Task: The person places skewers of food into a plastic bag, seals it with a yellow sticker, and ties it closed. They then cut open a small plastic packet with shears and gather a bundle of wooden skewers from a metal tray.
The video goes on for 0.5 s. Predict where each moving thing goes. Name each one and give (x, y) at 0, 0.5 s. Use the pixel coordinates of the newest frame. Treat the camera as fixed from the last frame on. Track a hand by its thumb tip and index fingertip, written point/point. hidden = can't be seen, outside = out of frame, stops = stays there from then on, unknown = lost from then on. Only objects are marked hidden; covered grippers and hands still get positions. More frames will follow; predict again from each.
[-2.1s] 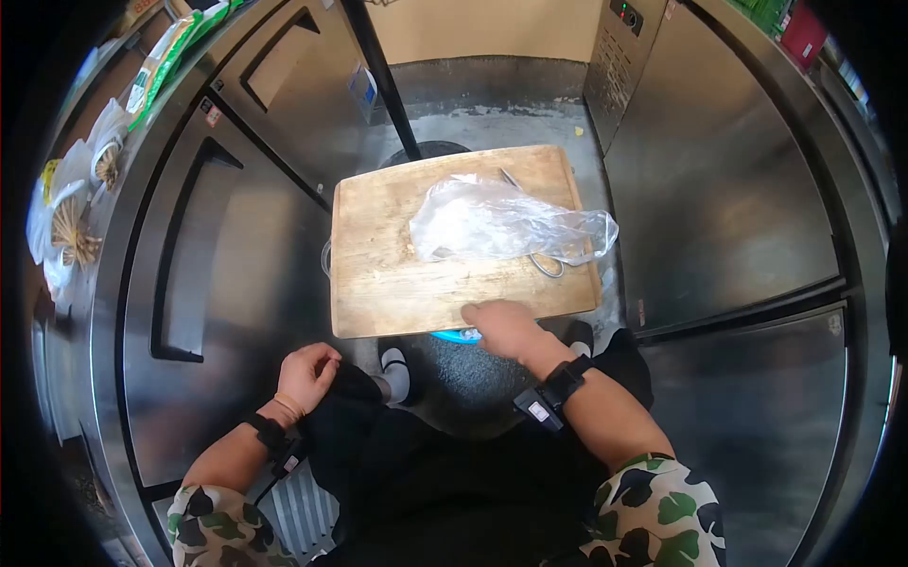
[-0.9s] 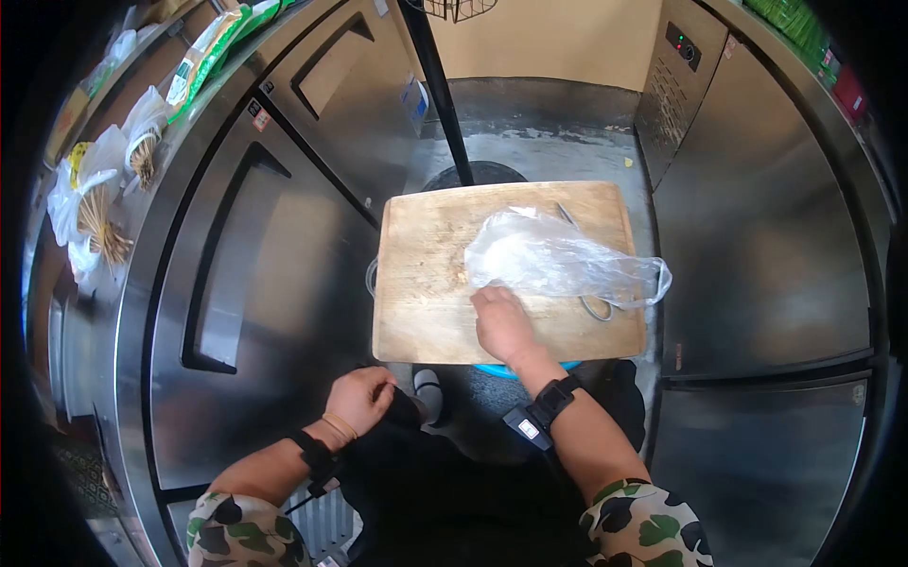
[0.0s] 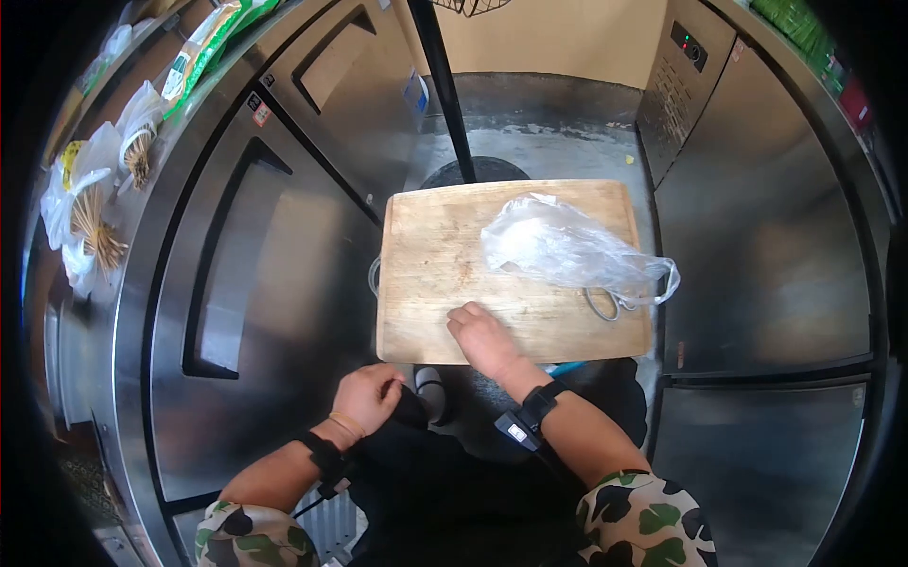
right hand: (461, 334)/(458, 330) (523, 320)/(518, 314)

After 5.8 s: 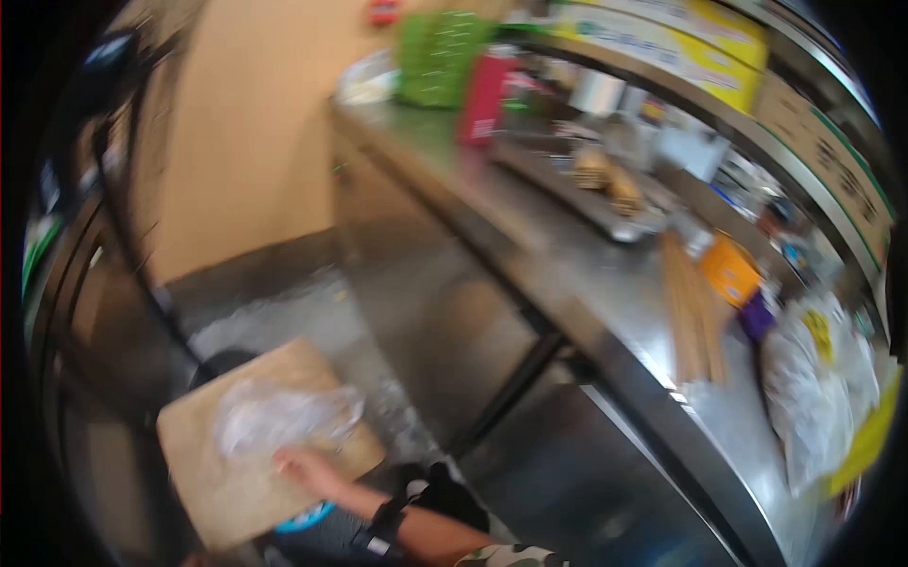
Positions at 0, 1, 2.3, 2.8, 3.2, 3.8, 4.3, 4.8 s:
small yellowish food scraps: hidden (360, 374) (332, 385) (304, 400) (275, 420) (261, 439) (274, 444) (276, 442)
right hand: (280, 466)/(278, 460) (365, 374)/(366, 369) (343, 385)/(341, 379) (313, 405)/(308, 399) (276, 422)/(272, 419) (264, 442)/(255, 436) (281, 441)/(271, 436) (279, 429)/(271, 432)

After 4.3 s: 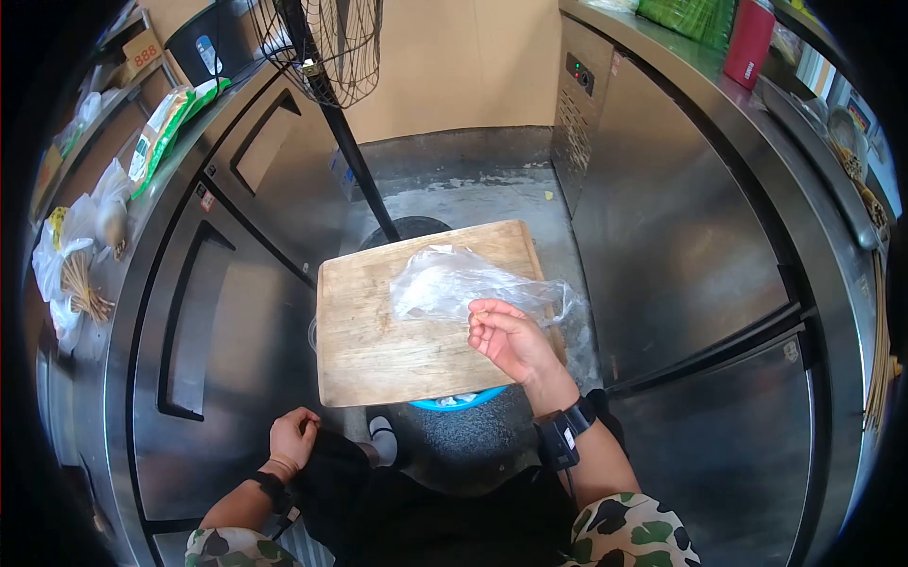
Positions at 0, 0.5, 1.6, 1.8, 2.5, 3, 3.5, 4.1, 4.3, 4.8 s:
clear plastic bag with scraps: (457, 285) (457, 285) (445, 285) (424, 293) (436, 296) (446, 293) (430, 291) (427, 303) (430, 301) (387, 311)
left hand: (311, 422)/(315, 422) (310, 422)/(314, 422) (311, 423)/(314, 422) (325, 418)/(325, 416) (409, 327)/(403, 307) (388, 303)/(395, 300) (347, 296)/(360, 281) (321, 293)/(328, 275) (336, 293)/(329, 268) (312, 291)/(288, 272)
right hand: (482, 316)/(472, 307) (485, 301)/(472, 302) (512, 311)/(509, 310) (420, 372)/(422, 371) (485, 324)/(479, 326) (512, 268)/(507, 263) (429, 297)/(421, 282) (438, 326)/(441, 317) (438, 325)/(442, 311) (418, 346)/(388, 320)

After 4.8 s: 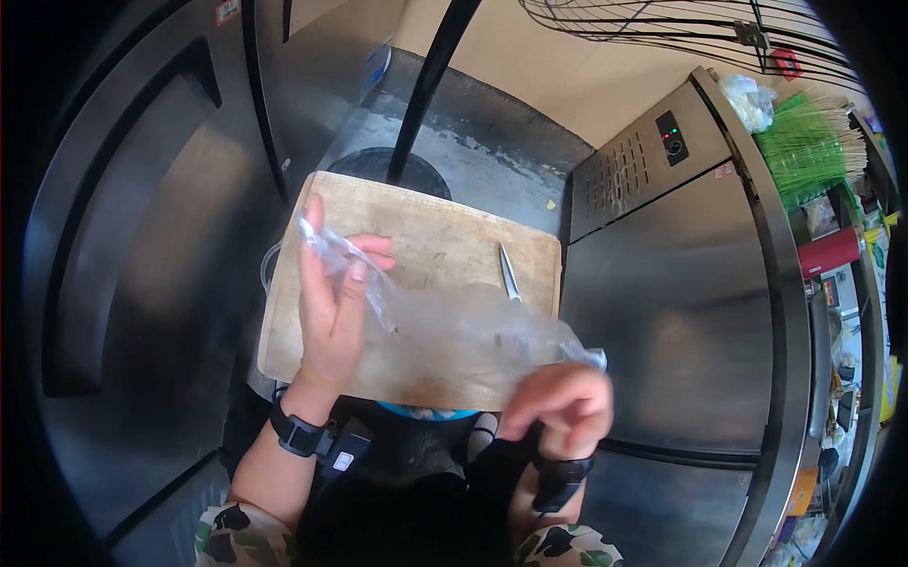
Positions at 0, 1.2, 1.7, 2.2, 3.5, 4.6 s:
clear plastic bag with scraps: (454, 329) (501, 314) (483, 311) (470, 330) (465, 379) (419, 310)
left hand: (359, 261)/(315, 199) (475, 362)/(458, 310) (470, 376)/(467, 350) (435, 315)/(471, 322) (457, 397)/(472, 370) (416, 293)/(417, 289)
right hand: (572, 447)/(541, 403) (509, 310)/(494, 292) (457, 328)/(451, 313) (446, 354)/(455, 329) (484, 336)/(480, 327) (430, 350)/(440, 325)

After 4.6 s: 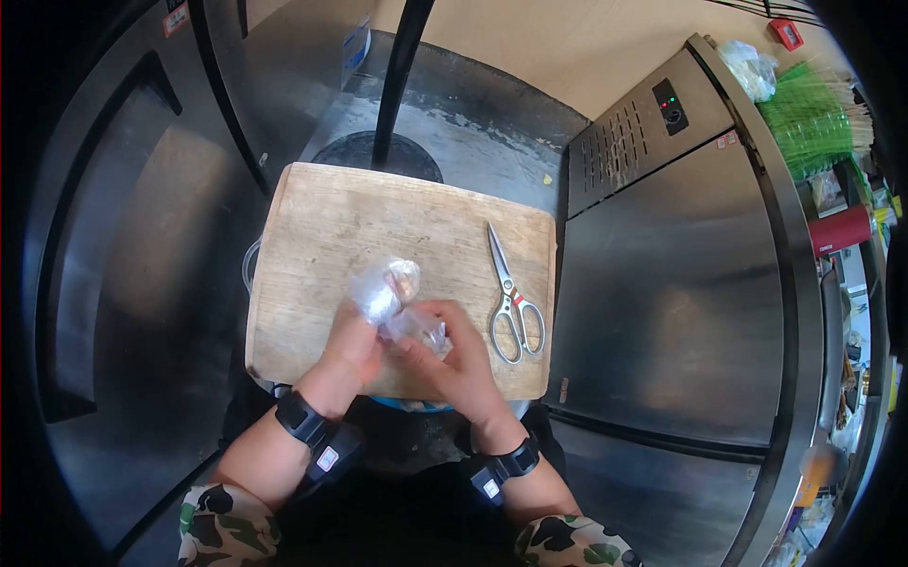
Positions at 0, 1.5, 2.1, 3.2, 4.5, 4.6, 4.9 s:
clear plastic bag with scraps: (394, 301) (408, 293) (403, 297) (419, 282) (442, 296) stops
left hand: (392, 282)/(394, 278) (408, 309)/(422, 290) (411, 320)/(390, 277) (419, 311)/(396, 260) (429, 320)/(419, 289) (427, 319)/(417, 286) (424, 324)/(416, 274)
right hand: (406, 343)/(415, 316) (430, 315)/(442, 315) (421, 330)/(432, 314) (430, 318)/(435, 308) (442, 330)/(448, 322) stops

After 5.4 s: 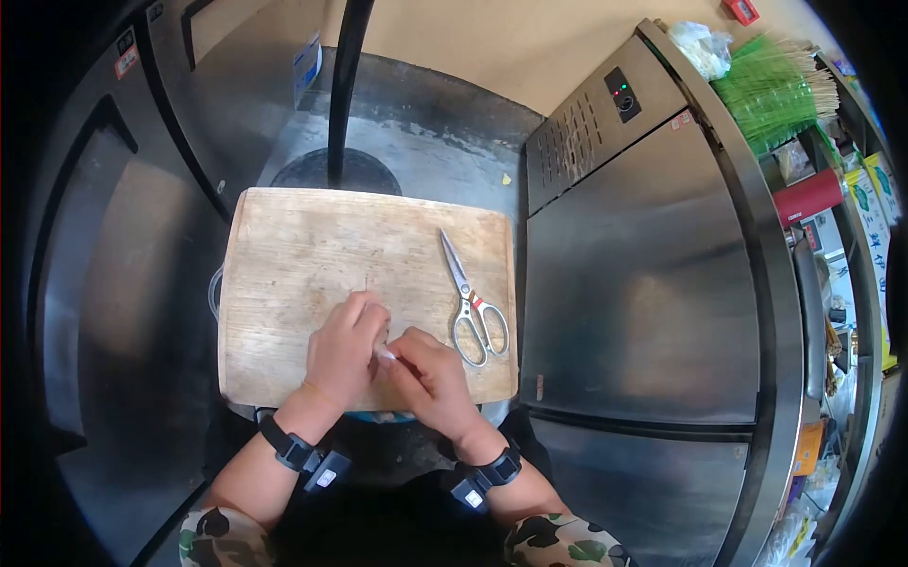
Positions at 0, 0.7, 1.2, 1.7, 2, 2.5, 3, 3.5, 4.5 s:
clear plastic bag with scraps: (382, 350) (473, 534) hidden hidden hidden hidden hidden hidden hidden
left hand: (375, 343)/(381, 321) (389, 420)/(395, 369) (264, 346)/(283, 331) (257, 324)/(269, 325) (277, 302)/(281, 305) (333, 325)/(342, 311) (291, 300)/(297, 287) (299, 302)/(307, 294) (304, 295)/(312, 291)
right hand: (389, 362)/(386, 357) (496, 531)/(492, 540) unknown

